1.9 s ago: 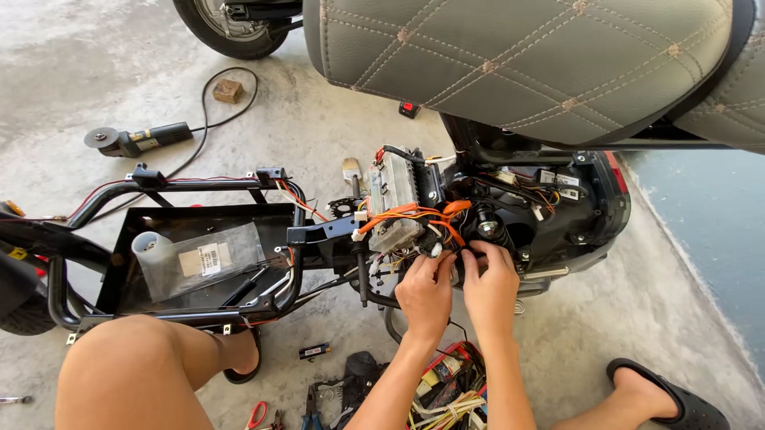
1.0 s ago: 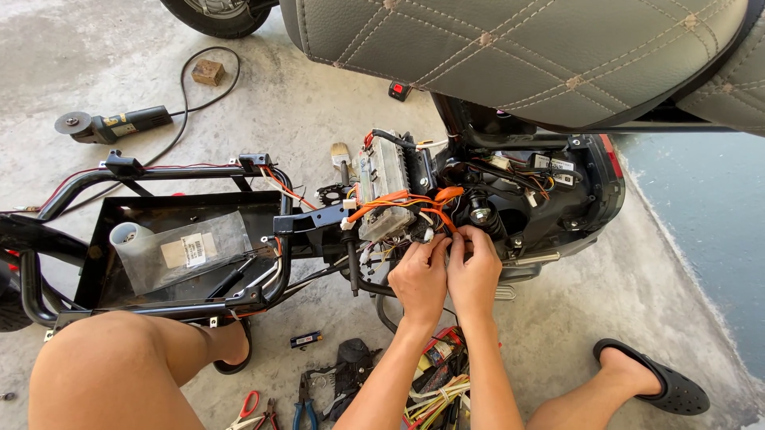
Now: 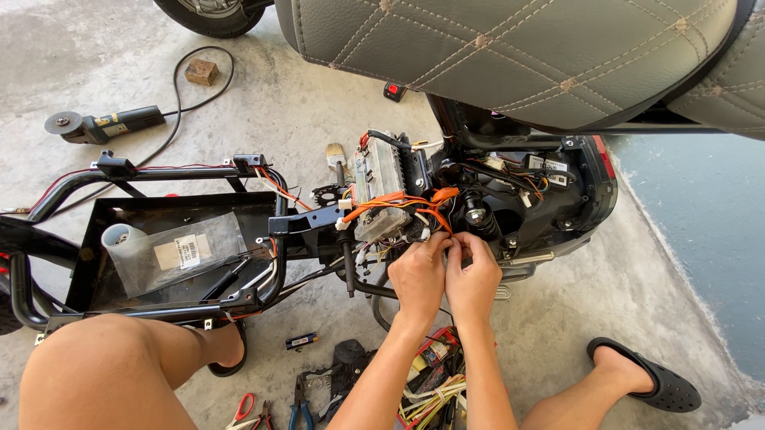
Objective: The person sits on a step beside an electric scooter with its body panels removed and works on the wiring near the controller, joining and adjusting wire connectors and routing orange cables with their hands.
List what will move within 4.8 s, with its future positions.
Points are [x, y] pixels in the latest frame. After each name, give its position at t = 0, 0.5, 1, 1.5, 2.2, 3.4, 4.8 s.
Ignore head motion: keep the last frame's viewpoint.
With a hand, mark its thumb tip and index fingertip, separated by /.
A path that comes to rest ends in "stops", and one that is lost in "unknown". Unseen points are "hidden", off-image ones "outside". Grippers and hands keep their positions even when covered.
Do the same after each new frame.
left hand: [444, 241]/[446, 235] [441, 237]/[443, 233] [433, 256]/[437, 247] [441, 240]/[444, 257] [439, 241]/[442, 243] [437, 237]/[438, 244] [437, 235]/[431, 230]

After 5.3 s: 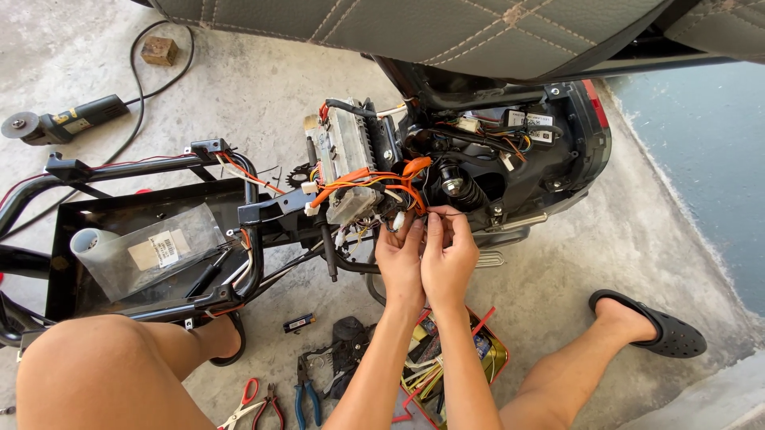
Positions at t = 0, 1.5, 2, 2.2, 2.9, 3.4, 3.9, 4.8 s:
orange and black wire bundle with connectors: [420, 205] [412, 193] [419, 178] [416, 175] [409, 174] [409, 174] [410, 181] [410, 194]
left hand: [419, 222]/[411, 212] [390, 237]/[389, 227] [411, 193]/[407, 183] [403, 183]/[397, 177] [406, 177]/[405, 166] [390, 177]/[388, 173] [400, 181]/[400, 181] [398, 207]/[403, 203]
right hand: [432, 217]/[432, 212] [648, 284]/[635, 274] [662, 290]/[648, 276] [649, 291]/[632, 278] [654, 292]/[640, 274] [647, 291]/[632, 279] [645, 296]/[633, 282] [432, 203]/[428, 183]

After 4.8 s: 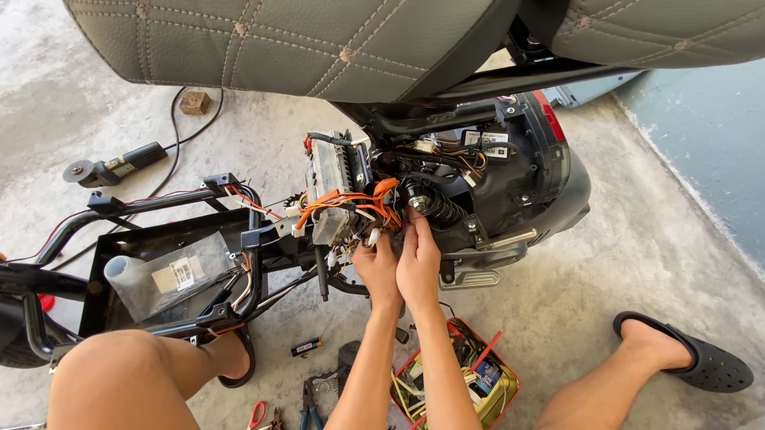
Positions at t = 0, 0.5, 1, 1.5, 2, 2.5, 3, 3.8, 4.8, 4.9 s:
left hand: [384, 231]/[389, 227] [383, 236]/[388, 225] [385, 235]/[391, 225] [385, 236]/[391, 236] [388, 248]/[387, 236] [374, 292]/[379, 262] [387, 264]/[386, 255] [415, 268]/[409, 243] [398, 240]/[403, 241] [399, 240]/[397, 243]
right hand: [411, 226]/[409, 208] [400, 230]/[401, 205] [400, 235]/[406, 205] [392, 235]/[399, 197] [410, 212]/[392, 201] [411, 208]/[398, 198] [416, 208]/[400, 217] [420, 231]/[425, 227] [412, 228]/[409, 222] [411, 229]/[409, 222]

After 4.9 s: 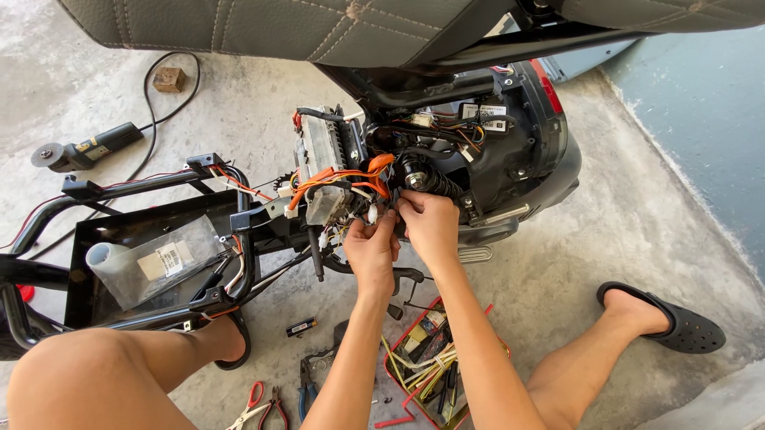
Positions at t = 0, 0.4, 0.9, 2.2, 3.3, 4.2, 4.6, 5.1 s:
right hand: [401, 200]/[398, 194] [402, 200]/[400, 193] [401, 202]/[399, 199] [403, 210]/[401, 193] [397, 203]/[401, 191] [409, 204]/[415, 185] [395, 209]/[387, 214] [399, 209]/[405, 211]

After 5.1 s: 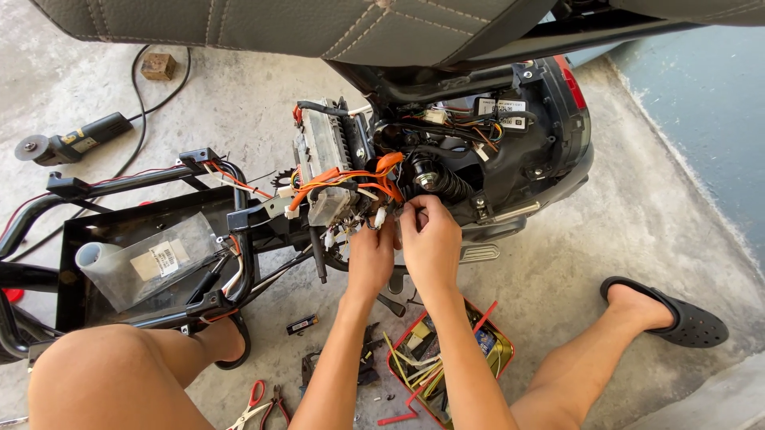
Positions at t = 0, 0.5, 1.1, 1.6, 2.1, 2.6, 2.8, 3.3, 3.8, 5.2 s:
black zip tie: hidden hidden hidden hidden hidden [351, 255] [334, 298] [310, 345] hidden hidden
left hand: [390, 220]/[393, 221] [393, 211]/[393, 206] [383, 227]/[392, 231] [385, 223]/[385, 222] [387, 217]/[389, 240] [345, 266]/[343, 260] [323, 322]/[330, 322] [309, 356]/[312, 359] [321, 364]/[322, 363] [396, 211]/[400, 212]
right hand: [405, 205]/[411, 207] [405, 206]/[410, 195] [420, 205]/[419, 200] [421, 196]/[420, 202] [406, 200]/[406, 200] [396, 224]/[411, 219] [385, 236]/[395, 225] [389, 201]/[398, 196] [387, 200]/[395, 187] [407, 204]/[412, 197]

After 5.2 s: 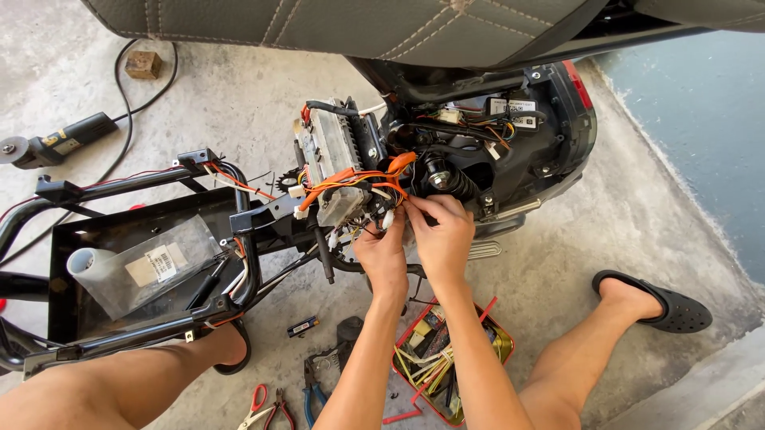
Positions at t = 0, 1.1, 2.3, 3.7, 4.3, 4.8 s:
left hand: [397, 213]/[401, 214] [407, 209]/[402, 208] [397, 214]/[402, 215] [397, 219]/[400, 226] [379, 250]/[383, 253] [389, 240]/[388, 232]
right hand: [410, 205]/[414, 198] [419, 207]/[423, 203] [414, 209]/[421, 206] [410, 214]/[404, 212] [412, 219]/[405, 222] [412, 220]/[404, 225]

